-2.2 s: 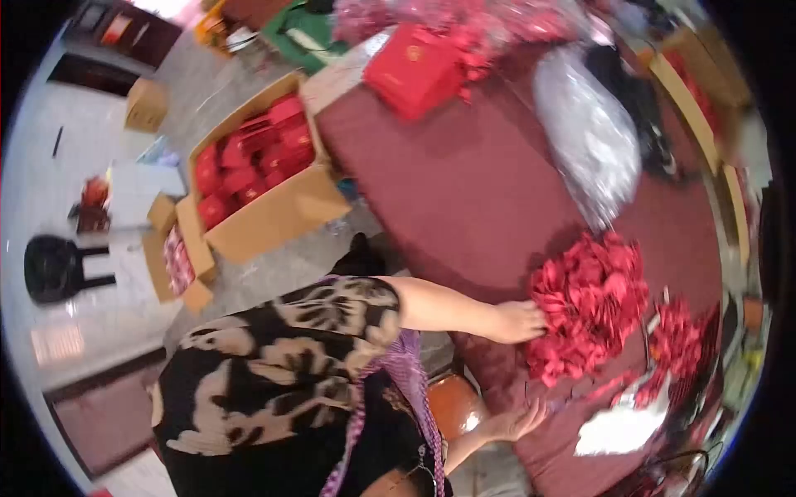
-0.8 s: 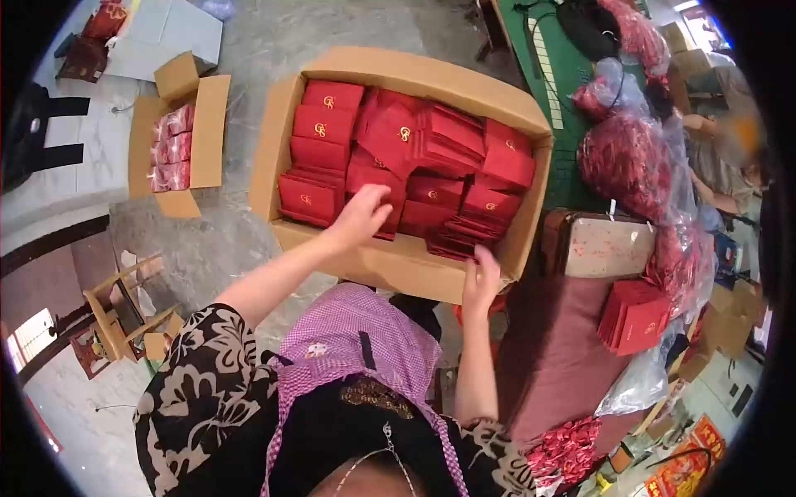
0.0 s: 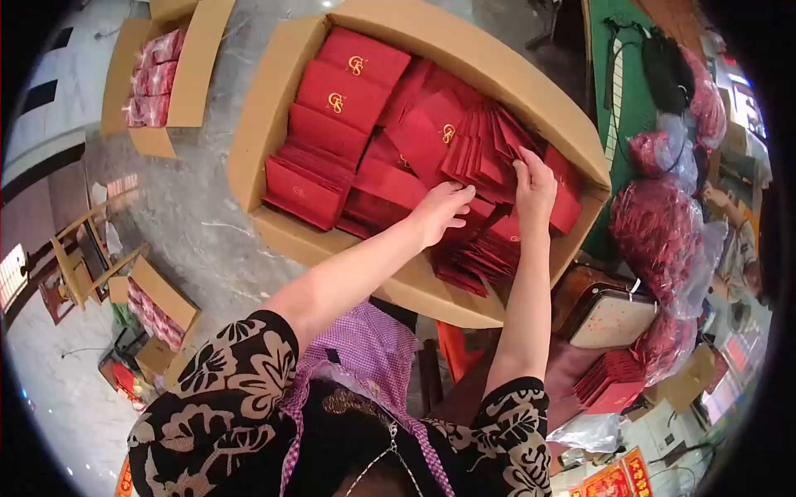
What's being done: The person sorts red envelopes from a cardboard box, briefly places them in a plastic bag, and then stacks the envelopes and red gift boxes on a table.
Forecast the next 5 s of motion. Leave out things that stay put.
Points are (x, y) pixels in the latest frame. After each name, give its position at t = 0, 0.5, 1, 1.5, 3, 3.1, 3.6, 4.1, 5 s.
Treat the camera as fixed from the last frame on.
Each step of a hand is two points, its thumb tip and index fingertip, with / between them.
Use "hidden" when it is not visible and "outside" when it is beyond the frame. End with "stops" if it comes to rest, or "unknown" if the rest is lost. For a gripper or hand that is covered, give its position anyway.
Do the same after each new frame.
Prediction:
stack of red paper envelopes: (485, 149) (486, 148) (490, 147) (488, 148) (471, 154) (464, 160) (416, 188) (401, 223) (406, 216)
left hand: (474, 188)/(468, 188) (487, 175)/(478, 184) (487, 171)/(478, 180) (489, 172)/(481, 181) (471, 189)/(475, 183) (454, 175)/(450, 170) (398, 208)/(392, 179) (380, 241)/(376, 216) (383, 225)/(384, 204)
right hand: (518, 163)/(522, 151) (507, 174)/(519, 150) (529, 157)/(537, 139) (528, 163)/(525, 153) (465, 203)/(472, 188) (451, 218)/(451, 204) (563, 216)/(550, 216) (573, 214)/(561, 216) (566, 231)/(561, 224)

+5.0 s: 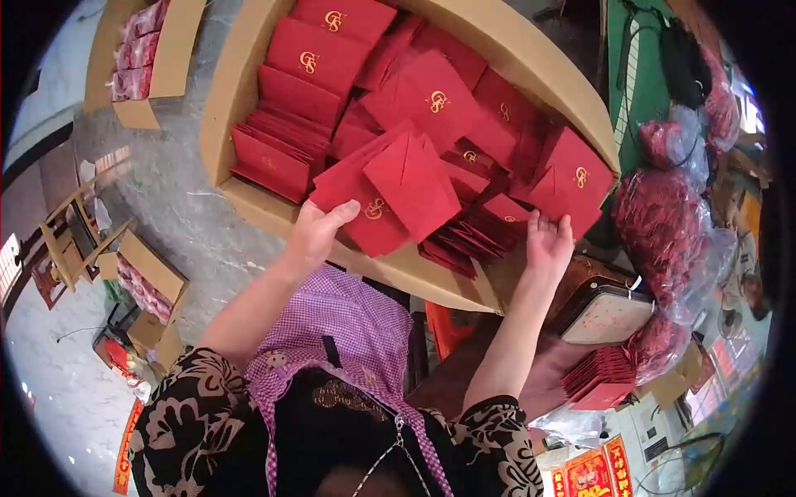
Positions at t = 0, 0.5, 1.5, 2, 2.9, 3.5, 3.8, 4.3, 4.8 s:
stack of red paper envelopes: (386, 189) (418, 223) (379, 236) (370, 228) (399, 275) (474, 459) (480, 477) (525, 491) (525, 434)
left hand: (355, 201)/(358, 176) (372, 210)/(380, 188) (352, 235)/(353, 204) (339, 230)/(343, 195) (370, 282)/(384, 221) (469, 450)/(486, 429) (477, 467)/(488, 453) outside/(557, 488) (521, 445)/(540, 435)
right hand: (567, 216)/(562, 207) (484, 257)/(492, 228) (560, 186)/(554, 195) (542, 203)/(537, 201) (548, 359)/(557, 335) (471, 473)/(489, 469) (462, 495)/(490, 488) (504, 487)/(523, 481) (507, 431)/(526, 433)

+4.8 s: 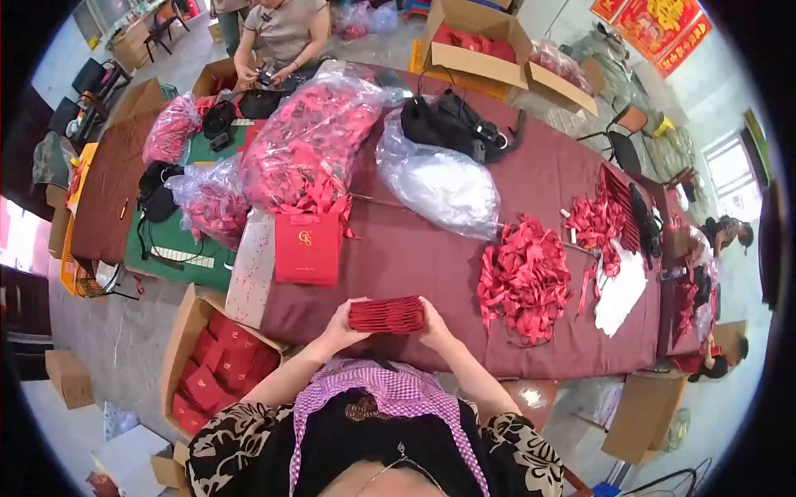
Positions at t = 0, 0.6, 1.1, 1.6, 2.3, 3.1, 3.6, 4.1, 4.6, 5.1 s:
stack of red paper envelopes: (387, 316) (397, 314) (397, 312) (406, 311) (434, 309) (453, 304) (442, 291) (432, 268) (409, 241) (432, 239)
large translucent plastic bag: (440, 180) (436, 187) (511, 160) (609, 189) (660, 224) (617, 257) (603, 269) (599, 270) stops
left hand: (377, 332)/(369, 305) (381, 332)/(368, 315) (379, 329)/(365, 307) (381, 325)/(369, 303) (394, 326)/(388, 304) (409, 317)/(399, 294) (399, 297)/(387, 276) (392, 262)/(385, 252) (372, 244)/(367, 240) (387, 235)/(384, 235)
right hand: (411, 324)/(416, 295) (436, 218)/(434, 206) (541, 179)/(540, 165) (659, 209)/(657, 198) (673, 251)/(677, 242) (588, 300)/(600, 283) (619, 298)/(629, 304) (608, 300)/(608, 299) (613, 310)/(615, 314) (613, 300)/(616, 304)

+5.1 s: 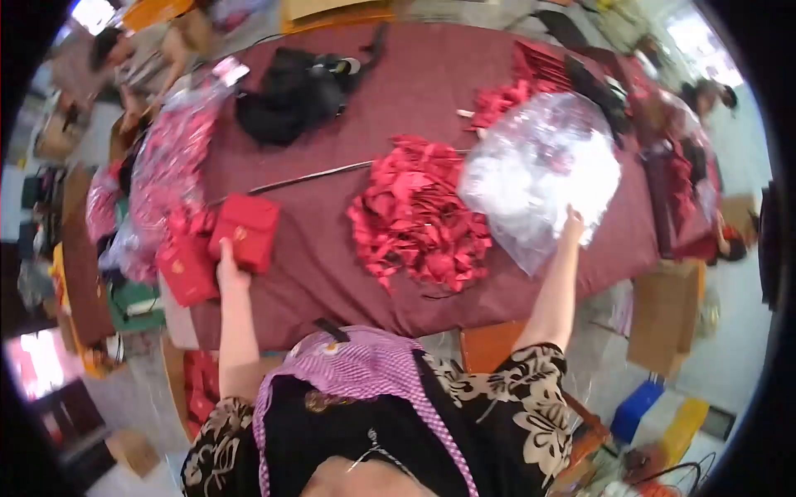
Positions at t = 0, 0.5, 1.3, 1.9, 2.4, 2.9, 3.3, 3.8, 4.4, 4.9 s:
stack of red paper envelopes: (244, 231) (246, 232) (238, 242) (229, 219) (241, 222) (227, 224) stops
large translucent plastic bag: (537, 174) (536, 169) (536, 169) (536, 169) (530, 158) (538, 158) (515, 120) (445, 209) (410, 230) (452, 269)
left hand: (224, 238)/(236, 233) (234, 241)/(233, 241) (231, 265)/(228, 254) (197, 234)/(197, 213) (254, 222)/(244, 200) (258, 206)/(249, 181) (480, 69)/(457, 71) (459, 227)/(418, 186) (340, 322)/(322, 316) (378, 314)/(377, 208)
right hand: (567, 205)/(575, 208) (476, 171)/(488, 152) (288, 187)/(275, 211) (258, 219)/(261, 210) (482, 152)/(513, 142) (582, 161)/(581, 155) (498, 241)/(491, 233) (488, 268)/(485, 248) (427, 226)/(423, 219) (542, 403)/(531, 407)

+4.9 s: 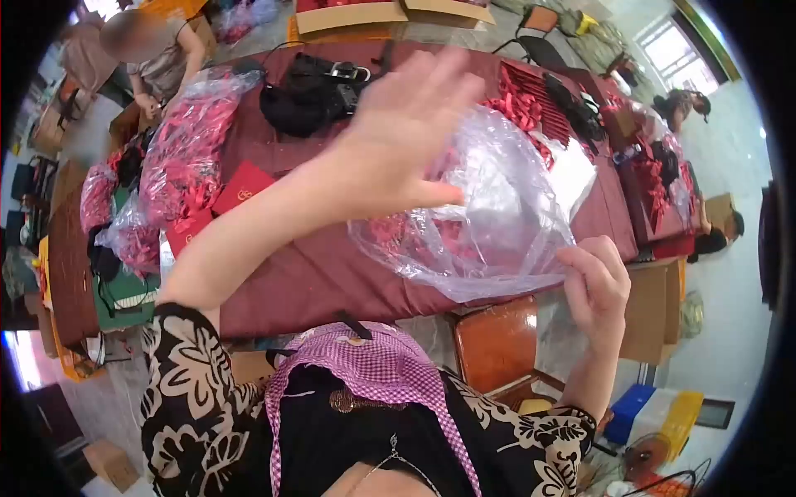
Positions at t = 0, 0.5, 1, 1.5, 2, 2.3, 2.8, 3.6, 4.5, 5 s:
large translucent plastic bag: (473, 211) (492, 243) (490, 232) (463, 229) (452, 231) (353, 255) stops
bunch of clear plastic wrappers: hidden hidden hidden hidden (576, 216) (545, 196) (481, 176) (419, 142) (403, 176) (401, 168)
left hand: (454, 181)/(478, 86) (576, 150)/(566, 142) (570, 173)/(568, 166) (484, 197)/(485, 187) (454, 153)/(449, 147) (436, 200)/(456, 147) (439, 142)/(444, 130) (395, 181)/(407, 133) (328, 260)/(336, 247) (148, 223)/(137, 184)
right hand: (575, 263)/(570, 250) (556, 263)/(552, 245) (493, 173)/(490, 164) (482, 213)/(483, 195) (562, 238)/(567, 224) (574, 238)/(568, 222) (541, 199)/(531, 192) (446, 166)/(440, 156) (432, 213)/(420, 208) (434, 195)/(433, 187)

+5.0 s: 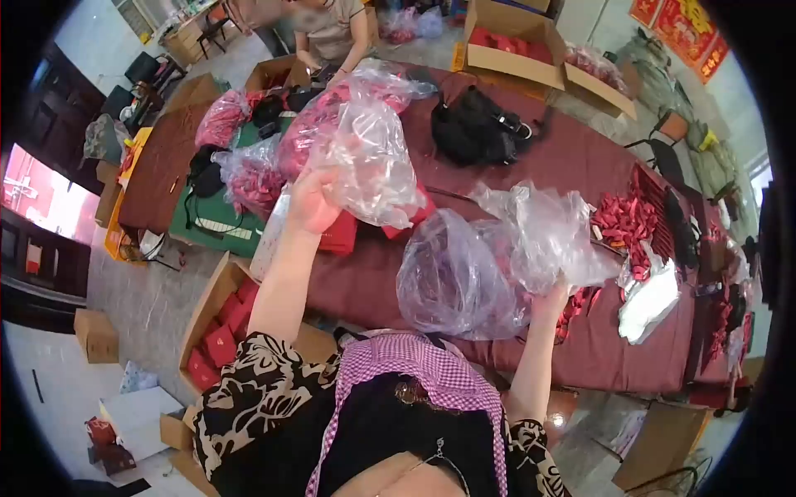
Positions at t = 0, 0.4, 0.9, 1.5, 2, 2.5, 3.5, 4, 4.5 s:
large translucent plastic bag: (458, 276) (458, 276) (458, 276) (458, 276) (458, 276) (458, 276) (478, 280) (549, 249) (674, 130)
bunch of clear plastic wrappers: (547, 234) (509, 180) (551, 230) (647, 246) (661, 273) (647, 276) stops
flat stack of white plastic sleeves: (648, 302) (648, 302) (648, 302) (648, 302) (668, 301) (673, 297) (655, 274) stops
left hand: (331, 171)/(331, 130) (504, 264)/(528, 240) (527, 248)/(529, 229) (642, 235)/(642, 232) (658, 257)/(657, 264) (643, 283)/(643, 280) (477, 274)/(480, 276) (517, 213)/(519, 148) unknown
right hand: (561, 267)/(560, 260) (523, 241)/(523, 227) (553, 252)/(542, 242) (621, 316)/(647, 312) (668, 323)/(668, 320) (654, 312)/(657, 305) (528, 300)/(535, 268) (632, 269)/(633, 235) unknown

